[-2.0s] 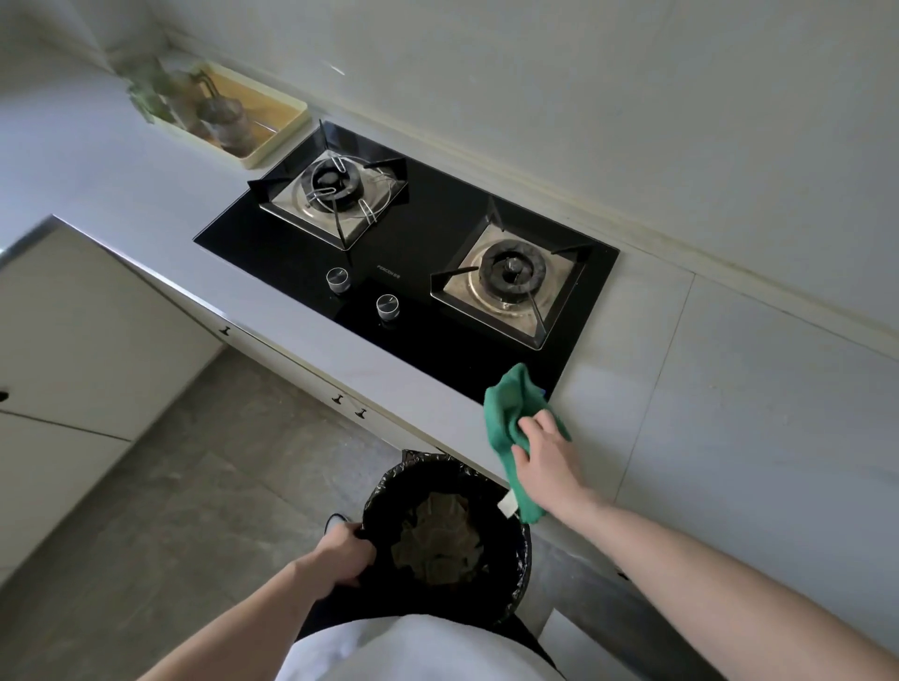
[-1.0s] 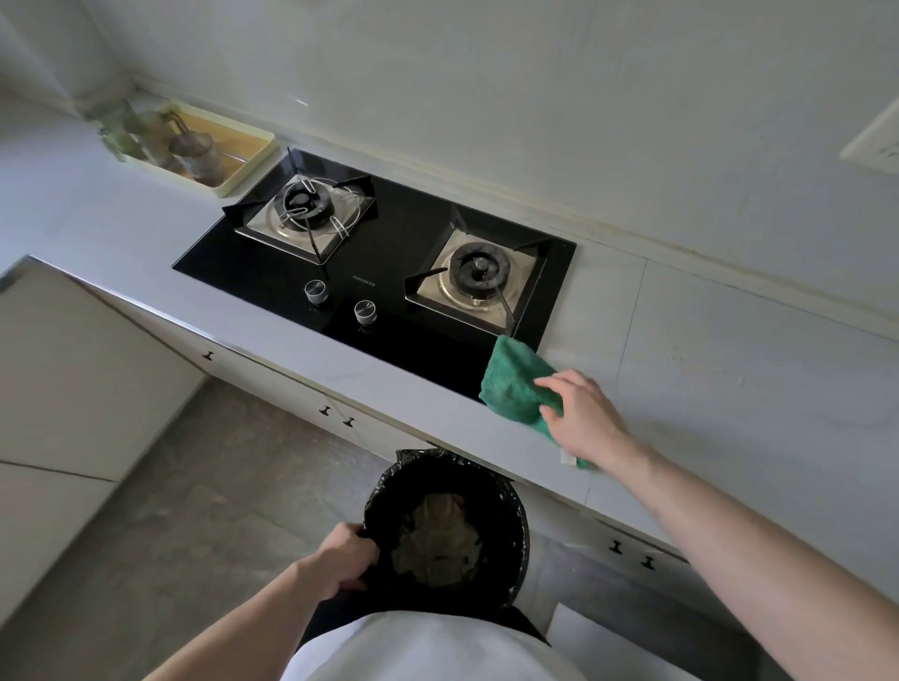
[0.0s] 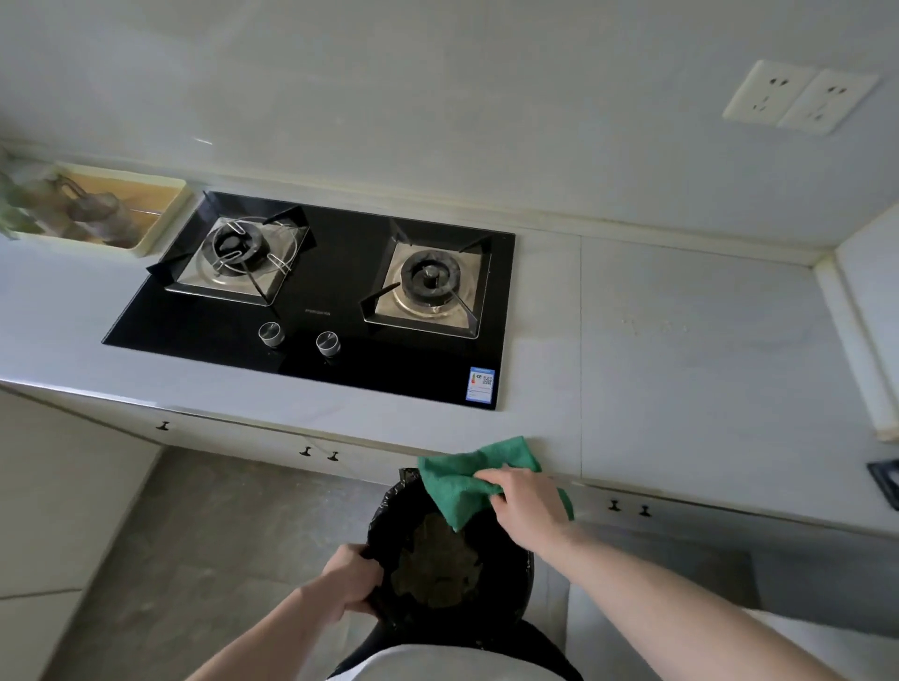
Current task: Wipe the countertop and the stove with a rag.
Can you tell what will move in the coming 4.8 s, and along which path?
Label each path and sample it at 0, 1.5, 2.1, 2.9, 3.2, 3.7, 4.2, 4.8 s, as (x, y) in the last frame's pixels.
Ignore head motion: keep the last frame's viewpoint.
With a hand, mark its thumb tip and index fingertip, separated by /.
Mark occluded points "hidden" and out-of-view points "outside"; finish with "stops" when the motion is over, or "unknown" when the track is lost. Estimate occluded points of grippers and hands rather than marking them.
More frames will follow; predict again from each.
green cleaning rag: (480, 477) (775, 417) (657, 449) (608, 355) (533, 441) (593, 366) (686, 312) (652, 332)
trash bin with black liner: (448, 556) hidden (510, 551) (508, 550) (508, 546) stops
right hand: (493, 488)/(475, 466) (793, 444)/(788, 435) (658, 468)/(646, 451) (628, 370)/(617, 358) (553, 451)/(528, 440) (606, 363)/(596, 358) (711, 328)/(702, 315) (653, 350)/(647, 336)

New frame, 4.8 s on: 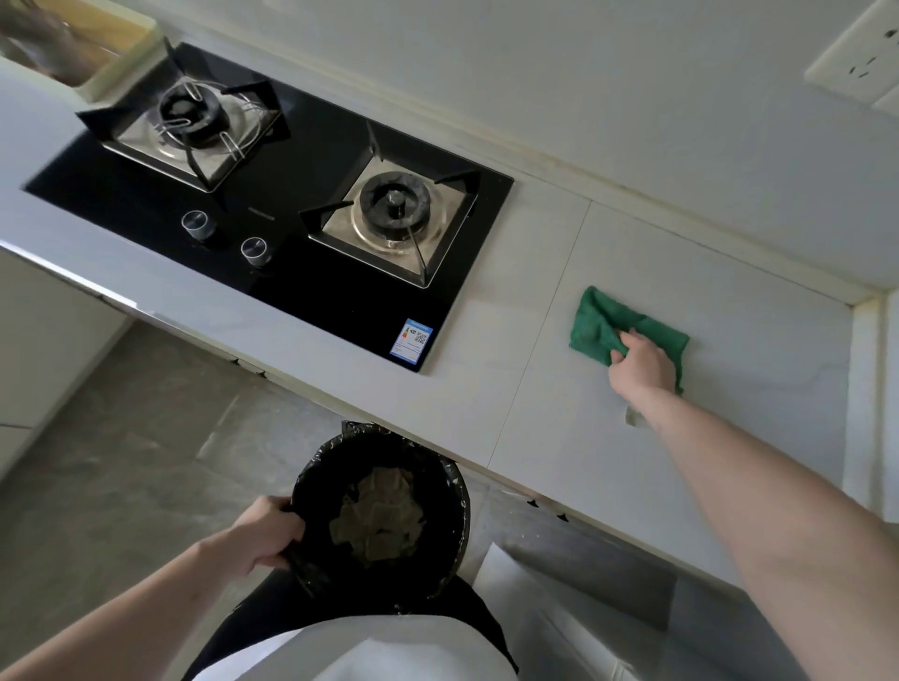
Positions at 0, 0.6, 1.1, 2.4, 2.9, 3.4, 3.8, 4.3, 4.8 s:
green cleaning rag: (624, 333) (482, 410) (380, 479) (404, 444) (416, 406) (393, 434) (393, 368) (374, 434) (394, 406)
right hand: (617, 353)/(618, 335) (483, 430)/(473, 404) (410, 484)/(393, 466) (420, 444)/(411, 438) (420, 420)/(411, 402) (413, 434)/(401, 415) (407, 386)/(400, 370) (397, 444)/(383, 425) (415, 407)/(406, 384)

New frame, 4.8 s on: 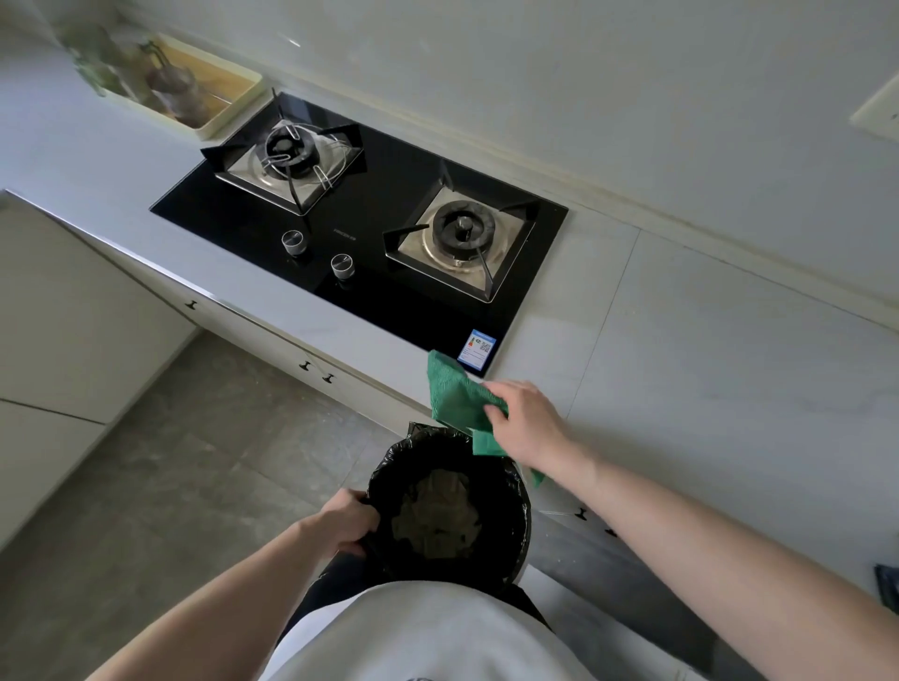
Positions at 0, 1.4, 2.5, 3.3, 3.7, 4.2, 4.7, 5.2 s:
green cleaning rag: (468, 403) (691, 319) (554, 385) (559, 368) (481, 443) (620, 368) (756, 387) (702, 393)
right hand: (488, 405)/(478, 384) (711, 332)/(704, 326) (551, 408)/(544, 379) (579, 382)/(571, 366) (493, 454)/(476, 434) (636, 370)/(633, 377) (769, 402)/(767, 393) (698, 411)/(698, 398)

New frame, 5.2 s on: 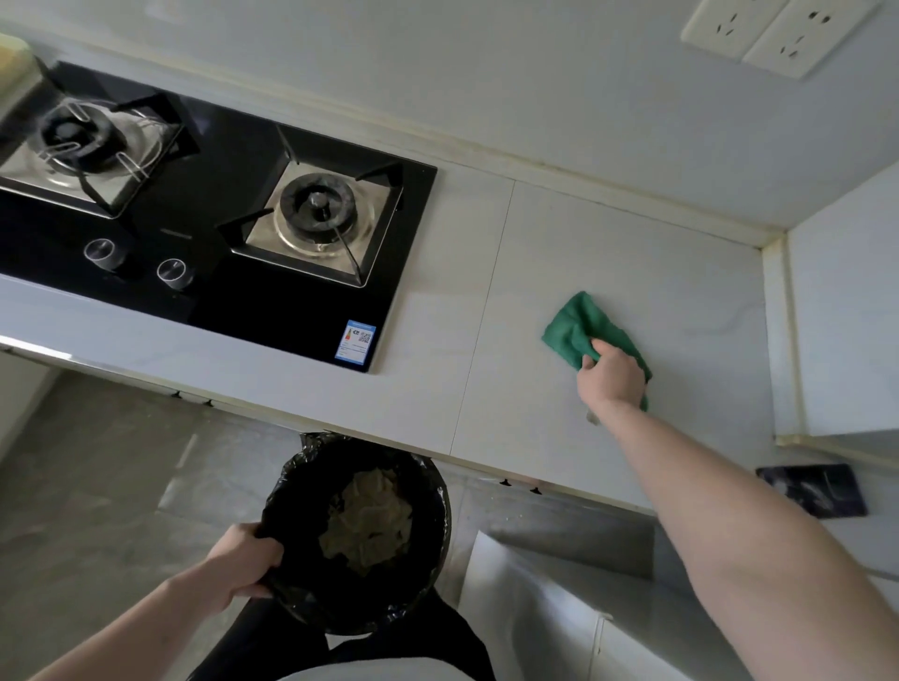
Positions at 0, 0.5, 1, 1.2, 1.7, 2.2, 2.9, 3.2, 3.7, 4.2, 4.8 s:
green cleaning rag: (593, 341) (473, 381) (674, 306) (659, 304) (608, 315) (495, 352) (345, 488) (400, 432) (544, 275) (490, 204) (422, 342)
trash bin with black liner: (357, 529) (357, 525) (356, 524) (358, 528) (363, 523) (361, 521) (325, 533) (328, 525) (338, 518) (349, 506) (341, 506)
left hand: (267, 563)/(279, 560) (268, 564)/(280, 562) (268, 560)/(280, 558) (268, 559)/(281, 557) (270, 560)/(286, 553) (267, 562)/(287, 554) (234, 534)/(262, 531) (231, 538)/(259, 534) (238, 538)/(265, 530) (252, 540)/(278, 524) (242, 530)/(271, 520)
right hand: (591, 360)/(590, 346) (494, 404)/(485, 380) (686, 333)/(684, 321) (673, 320)/(670, 314) (593, 329)/(601, 317) (485, 378)/(485, 358) (366, 496)/(354, 477) (421, 454)/(410, 431) (563, 300)/(554, 295) (495, 212)/(493, 204) (456, 359)/(419, 340)

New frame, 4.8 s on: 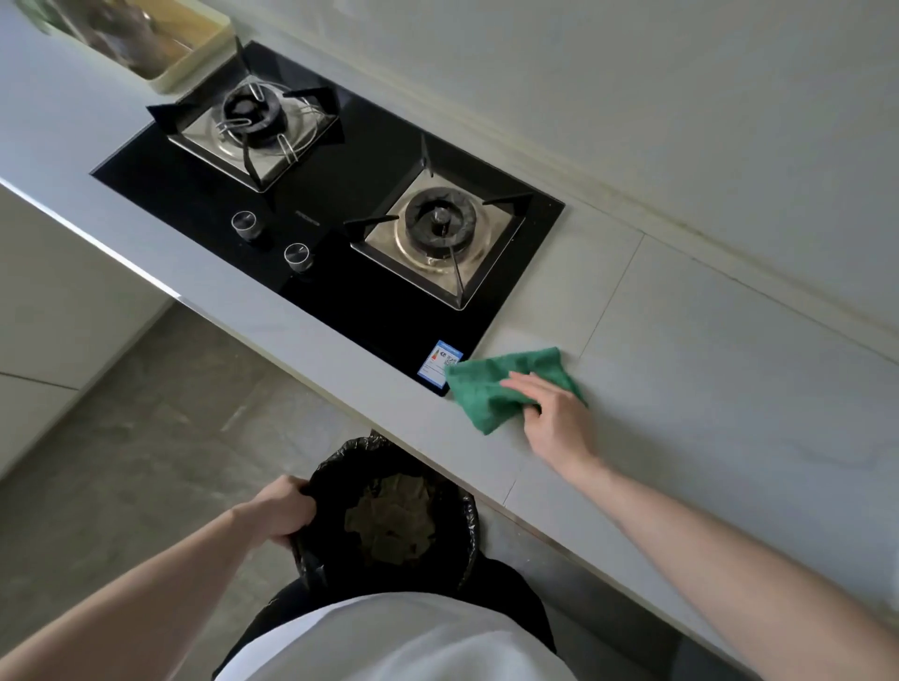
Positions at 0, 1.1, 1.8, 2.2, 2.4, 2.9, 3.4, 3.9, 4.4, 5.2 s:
green cleaning rag: (506, 386) (533, 394) (790, 384) (793, 433) (744, 438) (592, 443) (726, 412) (588, 385) (413, 473) (743, 500)
trash bin with black liner: (386, 521) (392, 521) (391, 524) (391, 521) (393, 527) (391, 526) (395, 528) (395, 529) (379, 539) (393, 530)
left hand: (296, 515)/(322, 513) (298, 519)/(318, 514) (303, 527)/(320, 521) (304, 526)/(321, 520) (304, 525)/(323, 518) (302, 522)/(320, 520) (304, 527)/(328, 522) (301, 538)/(329, 530) (297, 523)/(320, 523) (301, 531)/(324, 529)
right hand: (536, 413)/(504, 383) (540, 424)/(522, 394) (805, 419)/(806, 400) (775, 462)/(775, 450) (729, 465)/(728, 459) (615, 457)/(614, 444) (717, 423)/(715, 427) (577, 412)/(575, 384) (437, 502)/(416, 465) (753, 522)/(750, 511)

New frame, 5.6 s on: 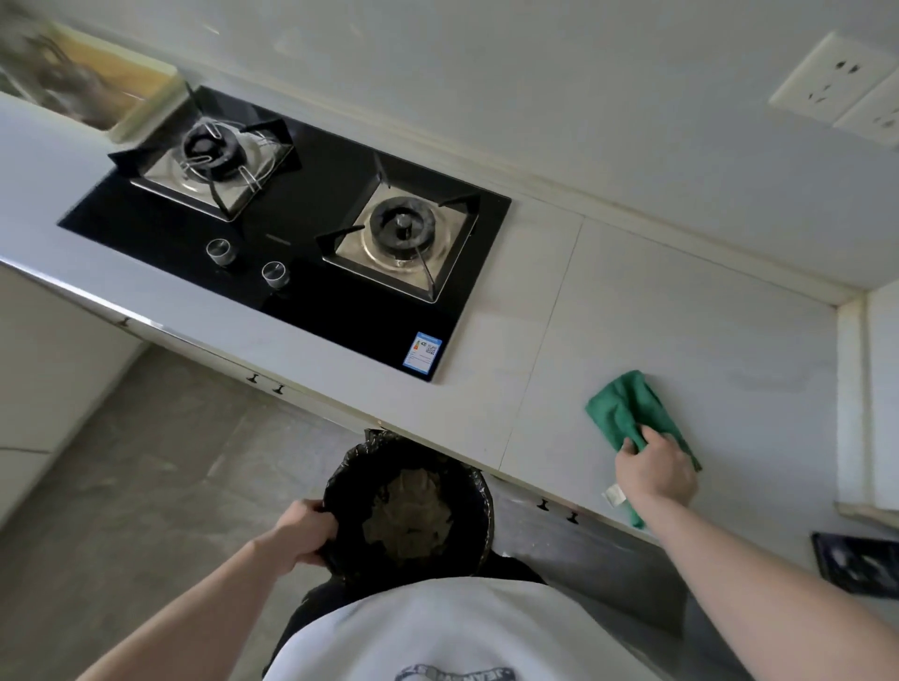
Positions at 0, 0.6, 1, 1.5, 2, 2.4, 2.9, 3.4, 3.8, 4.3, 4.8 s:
green cleaning rag: (636, 425) (410, 460) (448, 387) (336, 482) (517, 317) (476, 401) (382, 428) (287, 368) (150, 342) outside outside
trash bin with black liner: (407, 513) (385, 520) (373, 514) (375, 511) (391, 513) (397, 515) (375, 524) (207, 525) (65, 503) outside outside
left hand: (322, 540)/(343, 533) (305, 521)/(330, 518) (284, 521)/(311, 517) (297, 529)/(318, 525) (304, 549)/(327, 539) (315, 558)/(336, 544) (291, 581)/(314, 570) (119, 600)/(140, 581) outside outside outside
right hand: (631, 444)/(637, 433) (425, 477)/(418, 454) (465, 406)/(460, 386) (369, 472)/(348, 457) (535, 331)/(530, 321) (491, 427)/(487, 410) (398, 434)/(396, 438) (295, 366)/(292, 375) (155, 340)/(150, 343) outside outside

